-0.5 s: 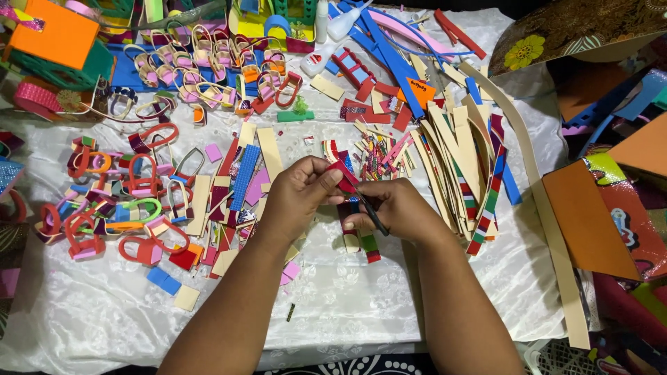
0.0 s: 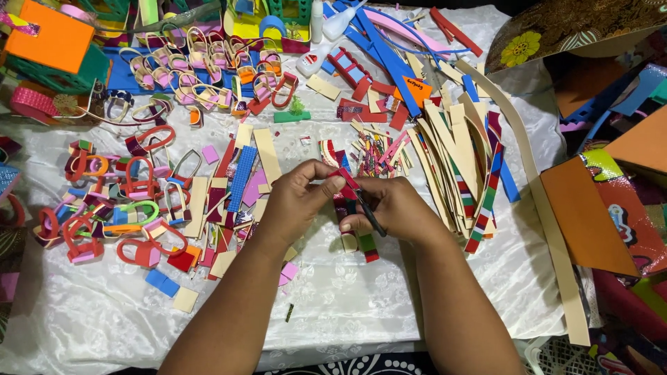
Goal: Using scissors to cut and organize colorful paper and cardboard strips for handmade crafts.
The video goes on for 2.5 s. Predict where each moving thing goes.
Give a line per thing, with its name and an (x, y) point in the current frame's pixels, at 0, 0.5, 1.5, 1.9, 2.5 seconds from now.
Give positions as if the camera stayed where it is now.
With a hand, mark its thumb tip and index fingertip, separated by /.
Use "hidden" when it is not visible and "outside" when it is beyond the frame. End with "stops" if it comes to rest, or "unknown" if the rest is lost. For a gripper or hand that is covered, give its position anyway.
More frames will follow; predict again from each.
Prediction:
black-handled scissors: (363, 202) (363, 203) (384, 173) (404, 163) (383, 175)
right hand: (338, 227)/(341, 197) (344, 229)/(352, 209) (354, 192)/(359, 164) (376, 176)/(385, 152) (353, 193)/(359, 169)

